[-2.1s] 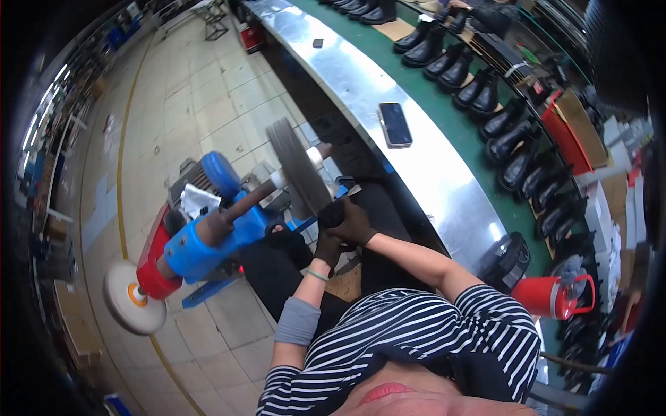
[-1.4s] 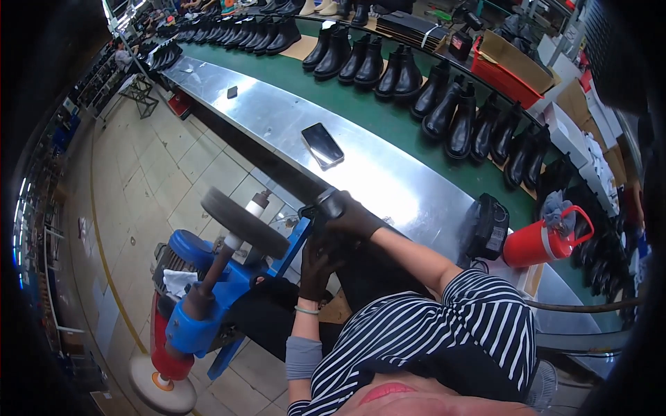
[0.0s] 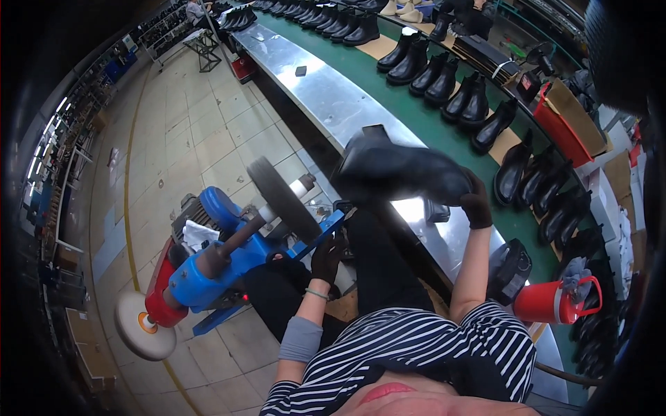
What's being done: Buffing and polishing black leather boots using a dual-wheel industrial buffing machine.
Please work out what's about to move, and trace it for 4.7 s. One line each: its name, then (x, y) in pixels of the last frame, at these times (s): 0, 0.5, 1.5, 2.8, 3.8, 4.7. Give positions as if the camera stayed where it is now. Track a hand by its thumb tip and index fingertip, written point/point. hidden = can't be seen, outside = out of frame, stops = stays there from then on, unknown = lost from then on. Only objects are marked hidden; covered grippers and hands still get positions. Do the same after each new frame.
black leather ankle boot: (401, 173) (322, 256) (329, 261) (346, 245) (350, 250) (319, 257)
left hand: (335, 245)/(337, 236) (307, 241)/(313, 229) (330, 246)/(327, 237) (303, 233)/(319, 221) (317, 255)/(327, 249) (315, 255)/(323, 251)
right hand: (460, 197)/(452, 170) (316, 206)/(309, 210) (338, 209)/(321, 218) (367, 266)/(358, 249) (400, 257)/(383, 229) (338, 212)/(328, 224)

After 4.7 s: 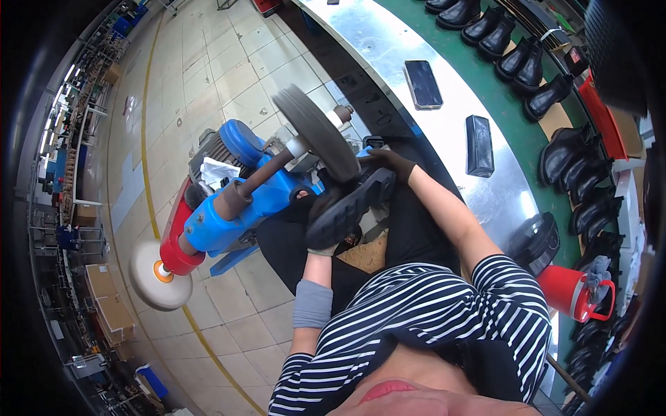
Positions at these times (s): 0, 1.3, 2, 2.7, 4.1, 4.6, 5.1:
black leather ankle boot: (349, 206) (382, 195) (389, 195) (341, 192) (552, 111) (562, 111) (562, 111)
black leather ankle boot: (547, 98) (547, 98) (547, 98) (547, 98) (547, 98) (558, 94) (579, 99)
left hand: (341, 201)/(353, 198) (369, 191)/(371, 182) (353, 181)/(359, 170) (303, 190)/(309, 175) (411, 198)/(416, 185) (371, 206)/(379, 202) (373, 198)/(380, 195)
right hand: (368, 153)/(355, 165) (384, 162)/(383, 145) (382, 221)/(357, 189) (374, 184)/(359, 165) (548, 121)/(543, 110) (542, 105)/(537, 105) (540, 113)/(536, 104)

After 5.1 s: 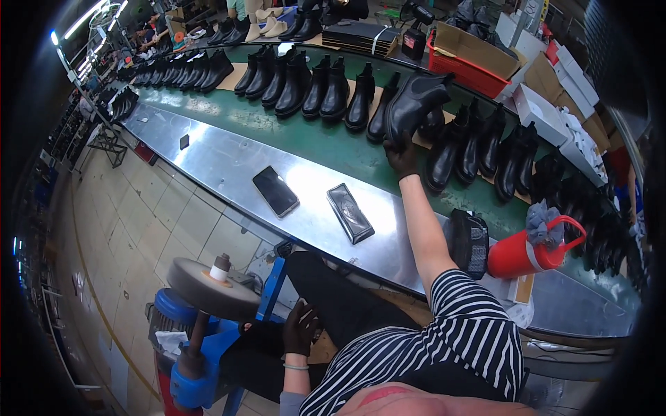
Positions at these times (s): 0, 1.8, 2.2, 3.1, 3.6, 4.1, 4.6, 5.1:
black leather ankle boot: (414, 106) (280, 320) (279, 325) (290, 328) (276, 322) (262, 337) (276, 328) (272, 339)
left hand: (295, 311)/(302, 304) (258, 301)/(255, 296) (267, 304)/(265, 298) (266, 300)/(269, 293) (239, 311)/(247, 292) (234, 324)/(241, 308) (262, 305)/(261, 296) (265, 346)/(267, 335)
right hand: (404, 133)/(397, 127) (248, 272)/(244, 263) (254, 257)/(243, 281) (312, 349)/(291, 312) (312, 323)/(303, 320) (304, 339)/(255, 319) (333, 334)/(291, 304) (294, 295)/(288, 291)

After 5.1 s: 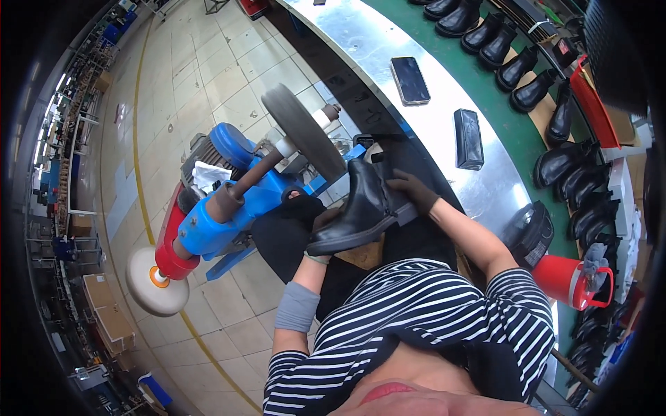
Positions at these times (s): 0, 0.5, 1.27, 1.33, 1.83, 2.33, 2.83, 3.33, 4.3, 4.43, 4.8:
black leather ankle boot: (362, 210) (348, 199) (352, 200) (347, 202) (367, 208) (364, 201) (344, 198) (355, 231) (345, 183) (336, 186) (328, 187)
left hand: (330, 216)/(341, 206) (327, 184)/(341, 176) (324, 190)/(333, 186) (321, 191)/(331, 186) (344, 207)/(359, 200) (340, 183)/(346, 180) (286, 239)/(285, 234) (354, 214)/(341, 205) (311, 173)/(320, 161) (307, 178)/(315, 166) (294, 188)/(304, 169)
right hand: (390, 182)/(381, 176) (358, 167)/(354, 168) (359, 136)/(344, 154) (354, 139)/(341, 154) (349, 138)/(332, 157) (326, 147)/(316, 158) (234, 274)/(231, 276) (326, 199)/(325, 167) (381, 191)/(370, 167) (379, 187)/(372, 159) (373, 185)/(363, 159)

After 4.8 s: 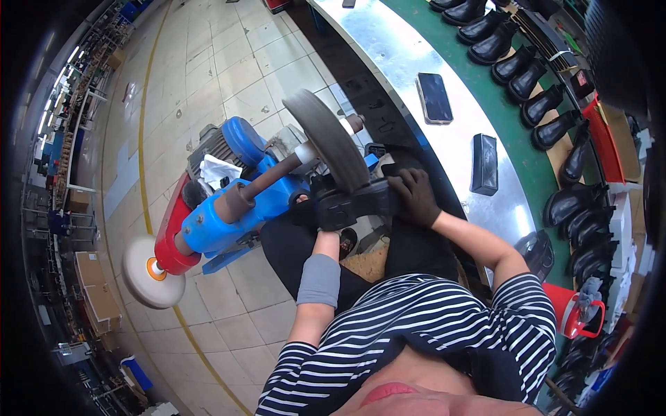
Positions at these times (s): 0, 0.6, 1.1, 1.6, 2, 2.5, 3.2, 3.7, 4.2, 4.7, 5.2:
black polishing wax block: (484, 164) (484, 164) (484, 164) (484, 164) (512, 146) (372, 185) (350, 193) (405, 166) (465, 169) stops
black leather ankle boot: (356, 202) (415, 205) (562, 152) (563, 165) stops
black leather ankle boot: (555, 130) (555, 130) (555, 130) (555, 130) (555, 130) (555, 130) (555, 130) (555, 130) (555, 130) (577, 134) (474, 160)
left hand: (314, 194)/(328, 176) (353, 196)/(368, 176) (414, 197)/(421, 184) (384, 197)/(387, 193) (375, 192)/(378, 189) (376, 192)/(381, 181) (365, 198)/(358, 184) (387, 199)/(385, 177) (368, 196)/(367, 188) (376, 193)/(374, 188) (352, 181)/(360, 174)
right hand: (398, 204)/(394, 178) (421, 229)/(446, 192) (554, 178)/(544, 158) (461, 158)/(491, 147) (497, 154)/(517, 140) (369, 202)/(378, 180) (350, 201)/(362, 181) (393, 184)/(414, 154) (508, 138)/(508, 131) (565, 136)/(556, 134) (513, 156)/(506, 147)

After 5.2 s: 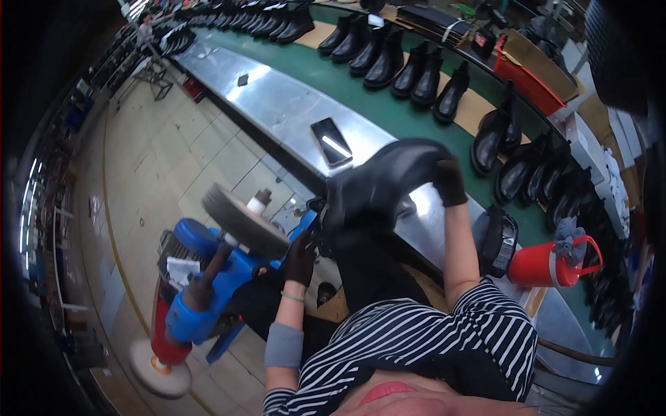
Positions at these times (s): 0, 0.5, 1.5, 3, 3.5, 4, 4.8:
black leather ankle boot: (383, 187) (311, 253) (310, 264) (289, 267) (323, 267) (306, 249) (303, 262)
left hand: (302, 239)/(308, 230) (284, 237)/(286, 227) (286, 245)/(296, 235) (293, 243)/(298, 236) (281, 261)/(288, 256) (294, 259)/(295, 249) (279, 253)/(289, 243)
right hand: (438, 160)/(429, 155) (297, 213)/(286, 223) (299, 208)/(284, 224) (321, 274)/(285, 251) (356, 278)/(325, 249) (329, 243)/(319, 227) (300, 211)/(290, 223)

